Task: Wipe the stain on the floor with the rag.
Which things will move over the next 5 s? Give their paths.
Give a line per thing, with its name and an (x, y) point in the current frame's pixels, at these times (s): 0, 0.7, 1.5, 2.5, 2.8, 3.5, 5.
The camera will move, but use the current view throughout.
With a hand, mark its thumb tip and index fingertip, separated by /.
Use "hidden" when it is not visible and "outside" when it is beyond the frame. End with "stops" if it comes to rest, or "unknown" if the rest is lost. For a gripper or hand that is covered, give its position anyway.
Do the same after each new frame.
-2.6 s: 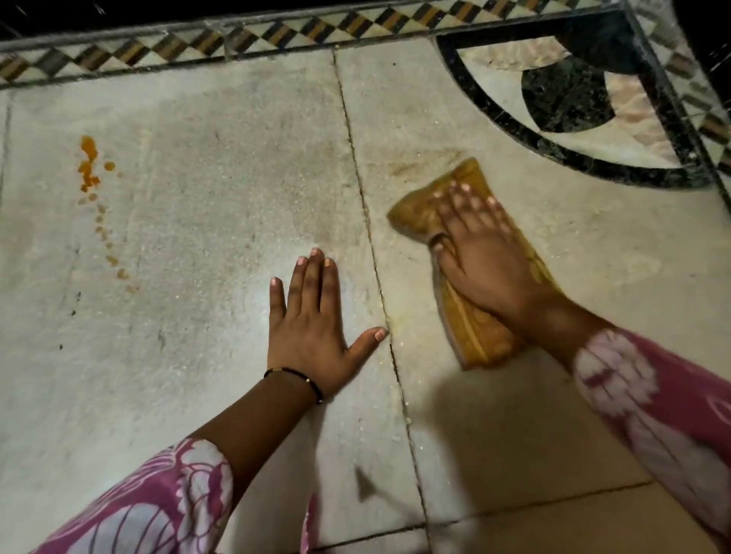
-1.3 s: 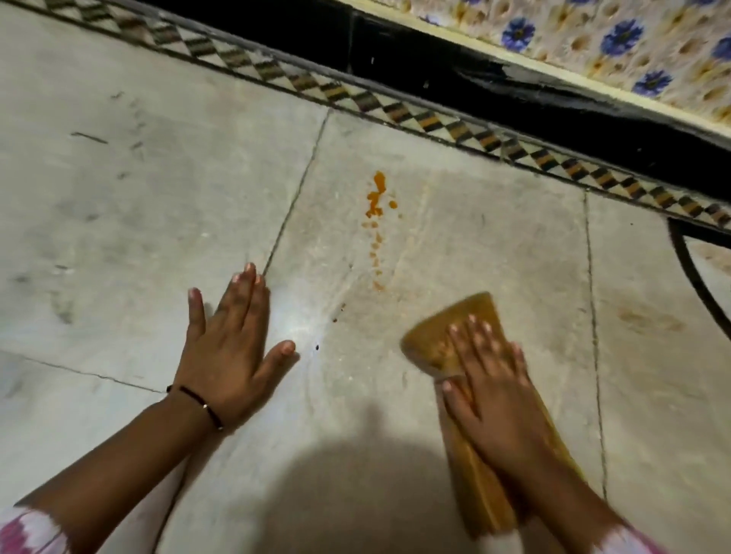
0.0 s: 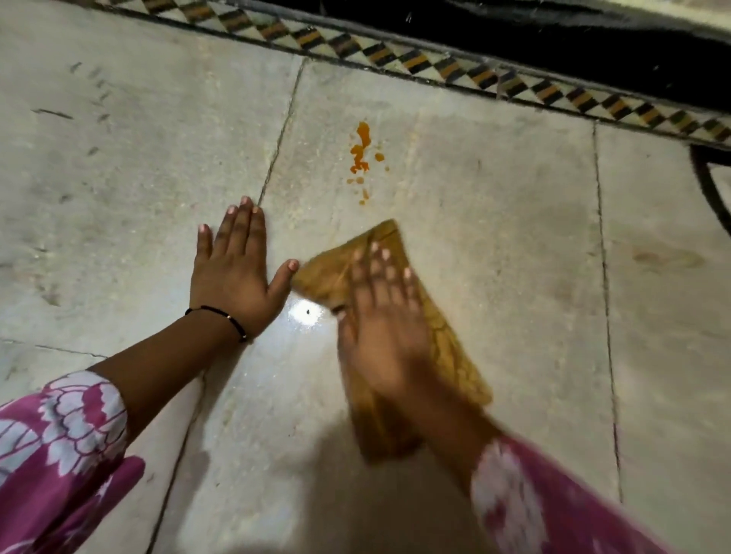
mustard yellow patterned rag: (391, 337) (404, 311) (397, 265) (466, 194) (355, 222) (384, 234) (427, 354)
right hand: (347, 314)/(364, 257) (362, 290)/(371, 236) (356, 257)/(350, 210) (438, 154)/(471, 129) (304, 198)/(315, 154) (333, 201)/(357, 161) (370, 342)/(381, 283)

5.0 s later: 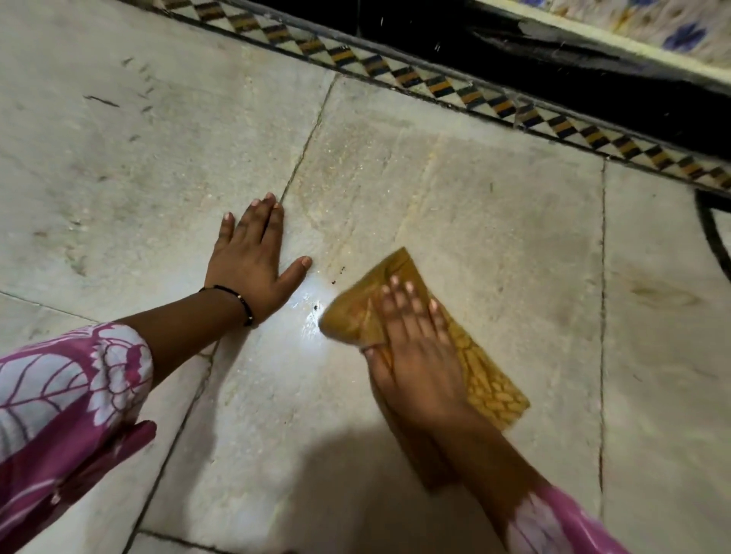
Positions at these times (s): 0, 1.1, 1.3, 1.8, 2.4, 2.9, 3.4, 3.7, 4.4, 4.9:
mustard yellow patterned rag: (425, 360) (374, 284) (373, 328) (319, 249) (279, 216) (387, 277) (400, 384) (354, 265) (401, 198) (515, 411)
left hand: (306, 256)/(275, 203) (241, 286)/(206, 229) (243, 286)/(208, 229) (242, 286)/(206, 228) (233, 277)/(171, 214) (216, 267)/(162, 213) (183, 328)/(141, 281) (198, 328)/(161, 280) (316, 298)/(284, 242) (323, 317)/(291, 246)
right hand: (371, 342)/(387, 288) (318, 260)/(341, 212) (324, 334)/(314, 279) (260, 237)/(270, 187) (215, 218)/(205, 178) (333, 268)/(343, 224) (343, 406)/(345, 342) (296, 247)/(317, 206) (355, 174)/(381, 139) (464, 388)/(473, 338)

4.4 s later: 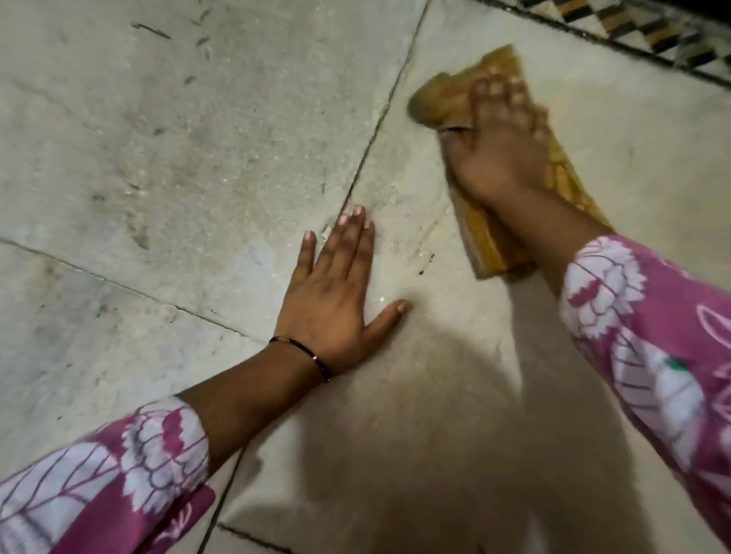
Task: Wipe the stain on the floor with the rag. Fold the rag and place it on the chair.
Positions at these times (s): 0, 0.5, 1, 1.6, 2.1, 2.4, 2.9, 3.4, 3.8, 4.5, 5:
mustard yellow patterned rag: (506, 166) (640, 451) (589, 394) (653, 394) (702, 450) (657, 377) (723, 510) hidden hidden hidden hidden
left hand: (403, 293)/(364, 219) (413, 318)/(377, 228) (512, 350)/(499, 258) (490, 361)/(490, 283) (488, 362)/(488, 281) (492, 361)/(491, 278) (688, 395)/(569, 315) unknown
right hand: (453, 133)/(490, 84) (573, 413)/(586, 351) (525, 358)/(540, 301) (631, 327)/(686, 304) (643, 399)/(689, 341) (597, 345)/(622, 286) outside/(652, 430) unknown

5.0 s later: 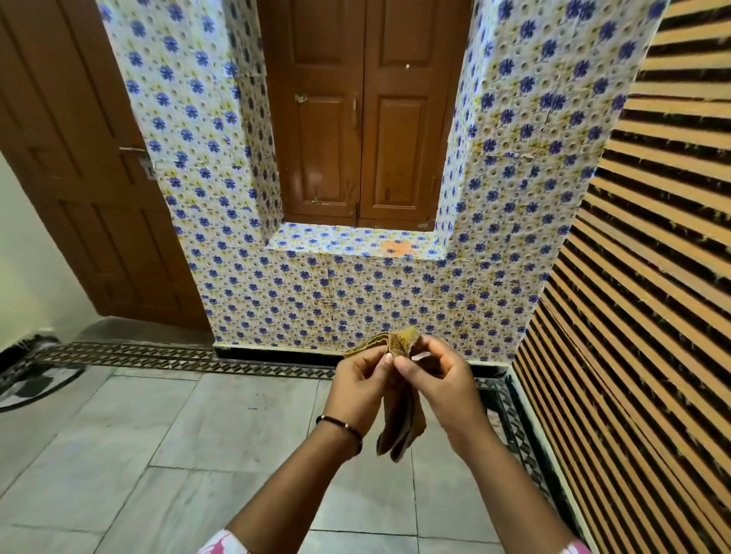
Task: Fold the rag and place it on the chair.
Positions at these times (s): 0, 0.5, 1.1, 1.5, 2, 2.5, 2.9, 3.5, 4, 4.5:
mustard yellow patterned rag: (396, 388) (393, 408) (382, 398) (399, 372) (404, 357) (417, 345) (380, 430) (390, 410) (397, 319) (389, 336)
left hand: (392, 354)/(414, 355) (390, 348)/(406, 357) (382, 344)/(377, 334) (316, 317)/(320, 312) (295, 287)/(295, 280) (306, 282)/(297, 273) (306, 324)/(359, 379) (314, 380)/(325, 382) (292, 292)/(302, 289) (291, 294)/(295, 295)
right hand: (393, 355)/(396, 342) (391, 361)/(391, 326) (375, 363)/(398, 328) (486, 336)/(489, 320) (535, 311)/(535, 296) (541, 297)/(556, 283) (492, 341)/(441, 387) (469, 385)/(456, 369) (505, 308)/(503, 292) (496, 316)/(485, 307)

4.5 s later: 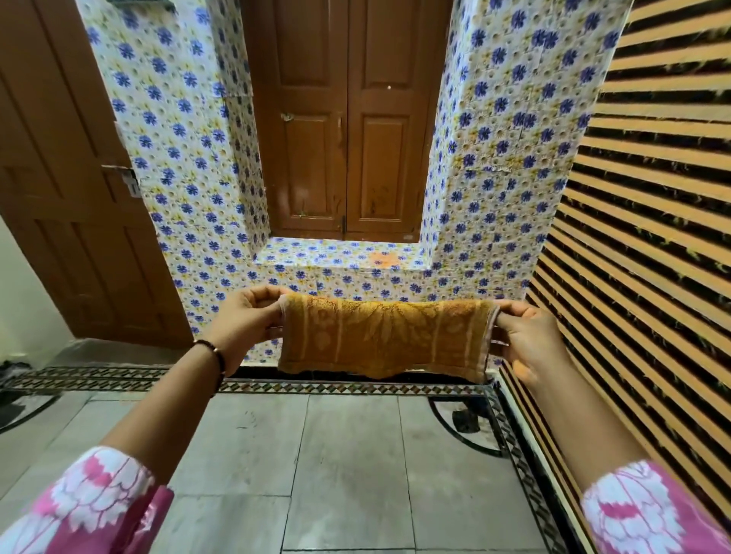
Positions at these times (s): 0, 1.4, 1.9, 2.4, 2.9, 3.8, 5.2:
mustard yellow patterned rag: (388, 337) (377, 379) (404, 357) (497, 455) hidden hidden hidden
left hand: (293, 299)/(297, 301) (352, 329)/(363, 312) (370, 350)/(346, 311) (466, 447)/(474, 400) unknown
right hand: (487, 315)/(476, 306) (408, 371)/(415, 361) (436, 309)/(424, 318) (548, 485)/(553, 433) unknown

